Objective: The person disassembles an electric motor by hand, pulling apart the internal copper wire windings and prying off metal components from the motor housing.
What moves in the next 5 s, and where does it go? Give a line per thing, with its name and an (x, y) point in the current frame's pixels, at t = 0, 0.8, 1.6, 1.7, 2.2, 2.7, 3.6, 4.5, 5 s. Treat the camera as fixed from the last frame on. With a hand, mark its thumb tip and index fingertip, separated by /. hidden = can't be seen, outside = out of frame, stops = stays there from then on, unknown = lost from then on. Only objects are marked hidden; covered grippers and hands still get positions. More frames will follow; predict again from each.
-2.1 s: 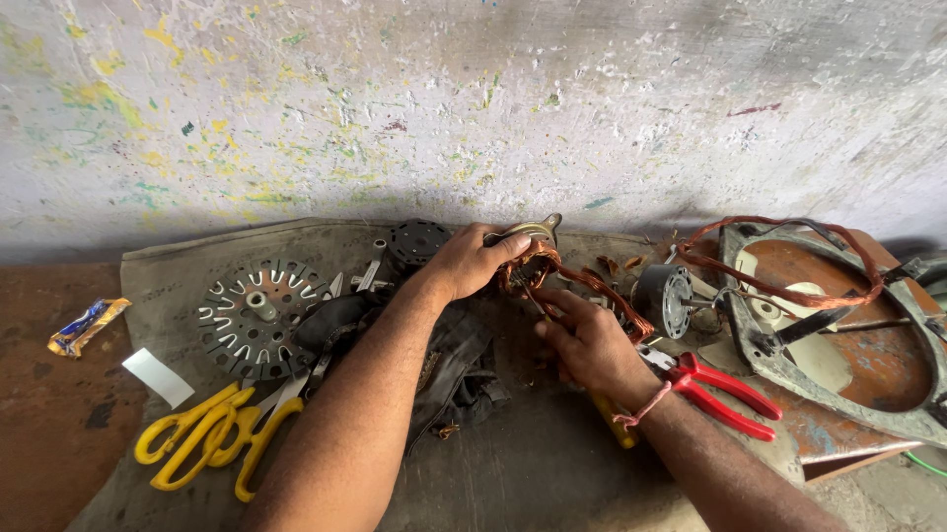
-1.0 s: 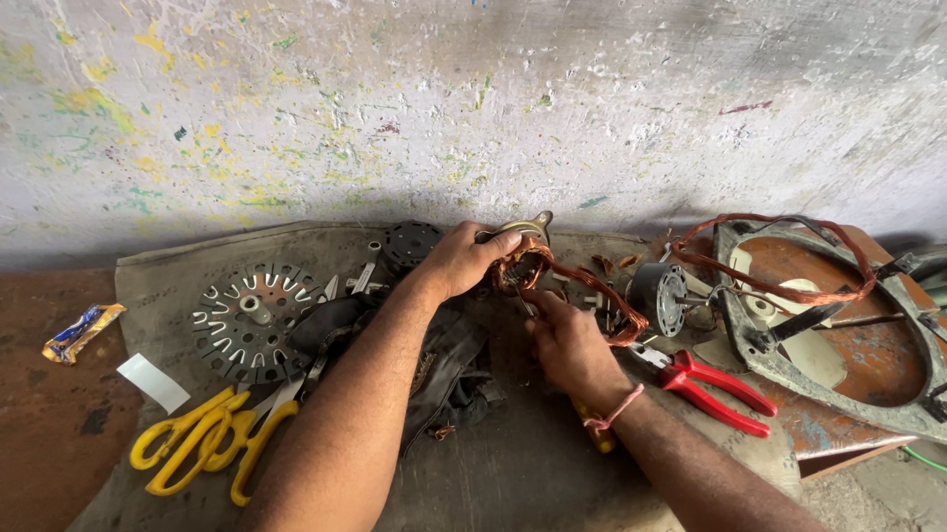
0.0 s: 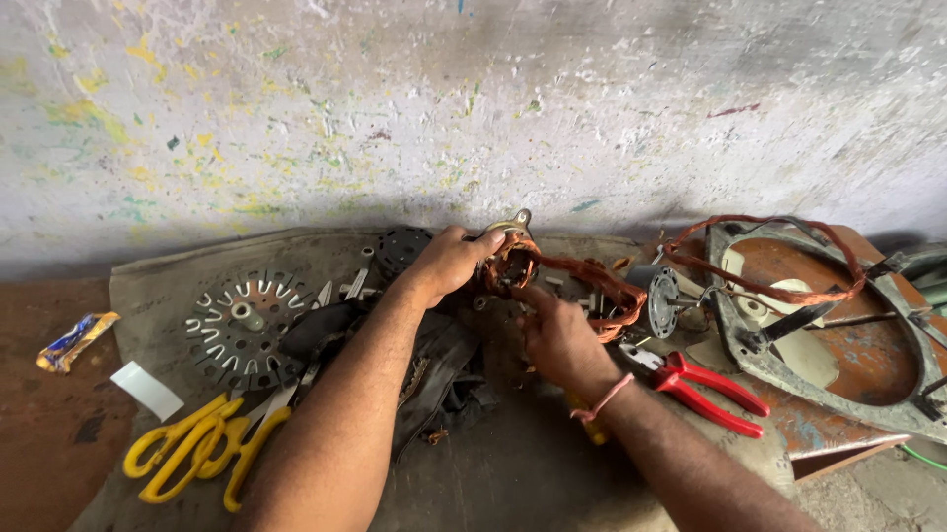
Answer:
yellow-handled screwdriver: (590, 426) (625, 396) (498, 365) stops
left hand: (499, 238)/(487, 260) (503, 239)/(487, 253) (514, 252)/(510, 248) (516, 255)/(515, 245) (512, 252)/(503, 250) (519, 244)/(511, 257) (501, 235)/(494, 248) (525, 241)/(504, 247) (529, 244)/(494, 243)
right hand: (520, 317)/(511, 292) (526, 378)/(488, 353) (514, 281)/(511, 275) (511, 282)/(511, 278) (579, 253)/(578, 251) (596, 257)/(595, 255) (526, 297)/(528, 271) (525, 312)/(523, 304) (519, 309)/(527, 303)

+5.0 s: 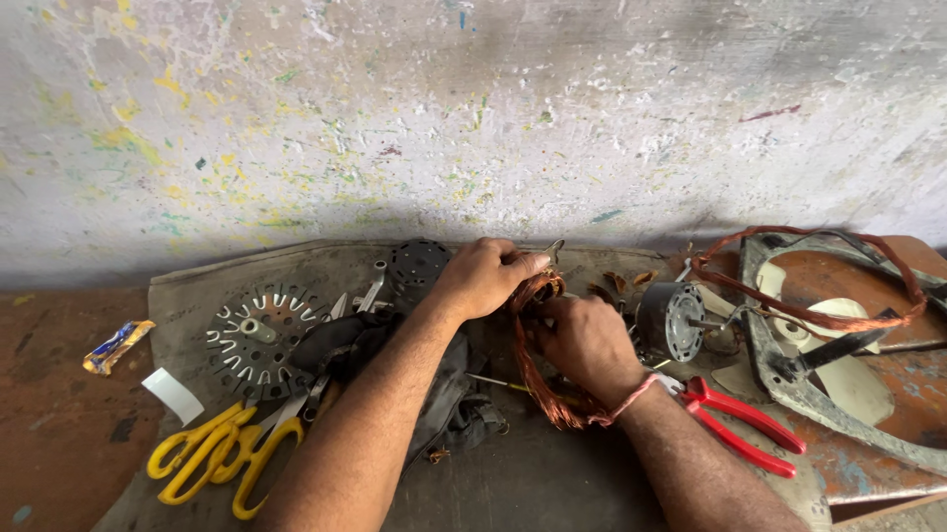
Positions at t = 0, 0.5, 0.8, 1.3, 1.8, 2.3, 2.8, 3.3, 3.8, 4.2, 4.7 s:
yellow-handled screwdriver: (515, 386) (515, 386) (515, 386) (515, 386) (515, 386) (515, 386) (629, 405) (760, 456) (685, 394) (688, 391) (679, 401)
left hand: (545, 259)/(512, 256) (540, 252)/(523, 263) (541, 251)/(527, 264) (543, 251)/(531, 275) (546, 256)/(523, 274) (544, 253)/(527, 266) (542, 250)/(527, 270) (541, 248)/(528, 271) (542, 250)/(527, 262) (539, 247)/(534, 256) (535, 245)/(534, 251)
right hand: (536, 326)/(544, 321) (535, 337)/(543, 331) (537, 330)/(546, 330) (496, 445)/(486, 402) (548, 325)/(553, 331) (511, 467)/(504, 441) (525, 409)/(529, 394) (621, 349)/(597, 306) (571, 333)/(560, 302) (558, 335)/(561, 305) (569, 333)/(561, 301)

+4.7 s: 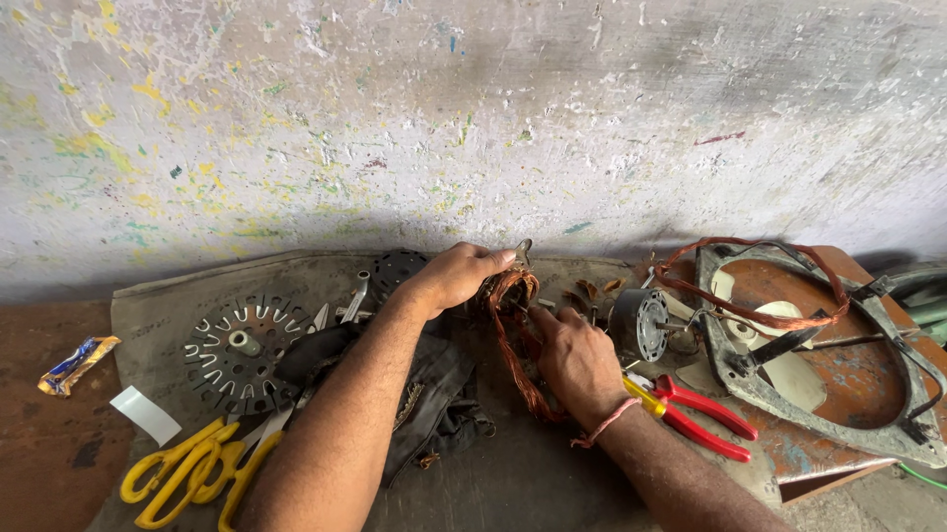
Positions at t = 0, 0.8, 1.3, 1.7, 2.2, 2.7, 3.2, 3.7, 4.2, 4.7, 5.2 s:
motor stator with copper windings: (511, 287) (489, 278) (493, 282) (492, 281) (496, 279) stops
yellow-handled screwdriver: (642, 396) (638, 369) (656, 403) hidden hidden hidden hidden hidden hidden hidden hidden
left hand: (510, 256)/(507, 262) (481, 251)/(472, 254) (484, 255)/(480, 257) (487, 253)/(485, 258) (490, 254)/(485, 259) (491, 254)/(492, 264) (502, 254)/(484, 254) (503, 257)/(486, 257) stops
right hand: (543, 338)/(534, 308) (532, 328)/(516, 294) (536, 347)/(535, 307) (568, 325)/(566, 308) (522, 292)/(517, 295) (506, 298)/(513, 299) (538, 317)/(556, 308) (510, 317)/(520, 312) (520, 306)/(526, 298) (504, 310)/(519, 300) (500, 310)/(506, 295)

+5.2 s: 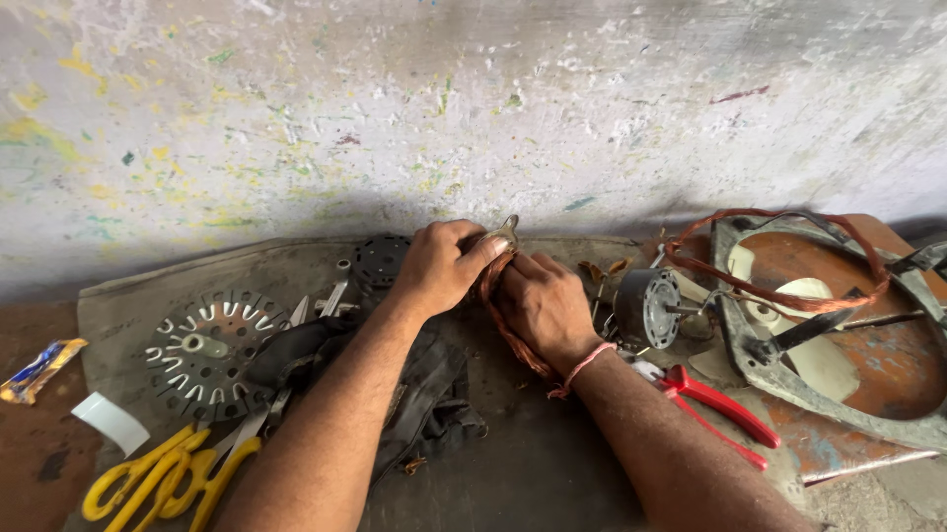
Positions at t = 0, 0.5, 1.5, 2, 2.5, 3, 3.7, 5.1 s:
left hand: (505, 243)/(490, 242) (502, 241)/(486, 237) (502, 241)/(489, 238) (504, 242)/(488, 239) (503, 241)/(488, 237) (501, 240)/(484, 236) (487, 254)/(493, 238) (494, 238)/(492, 246)
right hand: (499, 298)/(505, 282) (506, 286)/(516, 278) (508, 293)/(518, 278) (511, 282)/(518, 271) (513, 292)/(505, 276) (527, 292)/(513, 272) (536, 283)/(531, 264) (508, 302)/(506, 277)

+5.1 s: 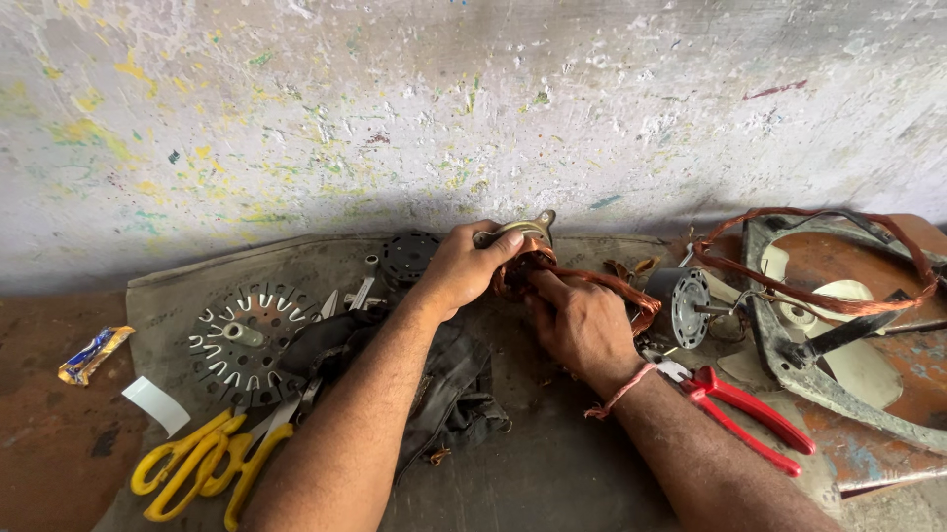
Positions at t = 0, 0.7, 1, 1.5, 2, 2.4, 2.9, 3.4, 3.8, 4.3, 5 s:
left hand: (520, 234)/(518, 243) (529, 256)/(521, 246) (531, 258)/(523, 242) (533, 259)/(524, 245) (533, 261)/(524, 244) (531, 258)/(522, 246) stops
right hand: (533, 299)/(532, 274) (529, 315)/(524, 292) (526, 313)/(527, 284) (528, 306)/(529, 288) (524, 297)/(535, 281) (530, 284)/(543, 278) (531, 301)/(537, 285) (529, 291)/(538, 284) (530, 278)/(542, 278) (532, 296)/(537, 282) (533, 279)/(543, 274)

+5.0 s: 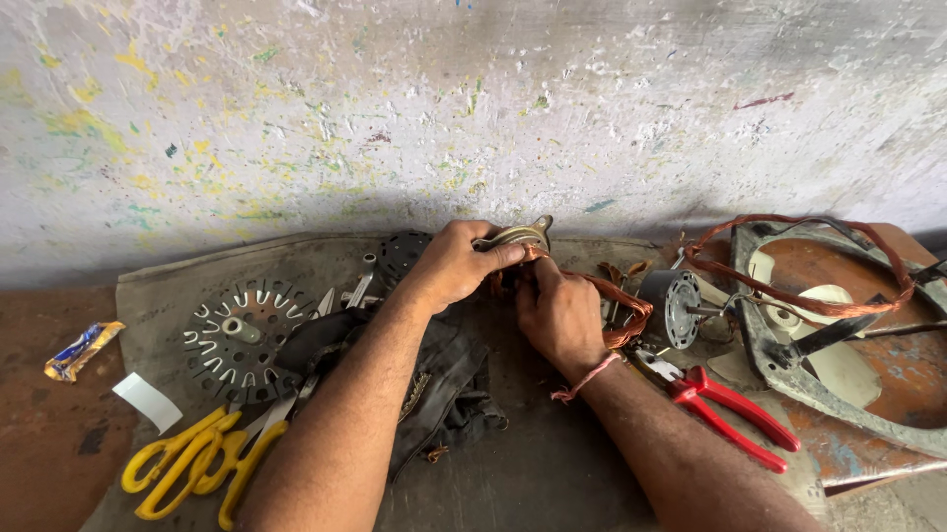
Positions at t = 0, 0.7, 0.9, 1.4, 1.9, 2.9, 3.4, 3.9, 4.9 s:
left hand: (524, 253)/(509, 242) (522, 255)/(511, 246) (523, 255)/(511, 244) (517, 248)/(502, 239) (517, 246)/(516, 237) (509, 236)/(500, 234) stops
right hand: (526, 279)/(536, 274) (516, 278)/(536, 278) (514, 280)/(537, 280) (518, 287)/(530, 280) (539, 281)/(554, 269) (530, 286)/(524, 265) (546, 276)/(547, 276) (544, 291)/(552, 310) (559, 281)/(564, 313)

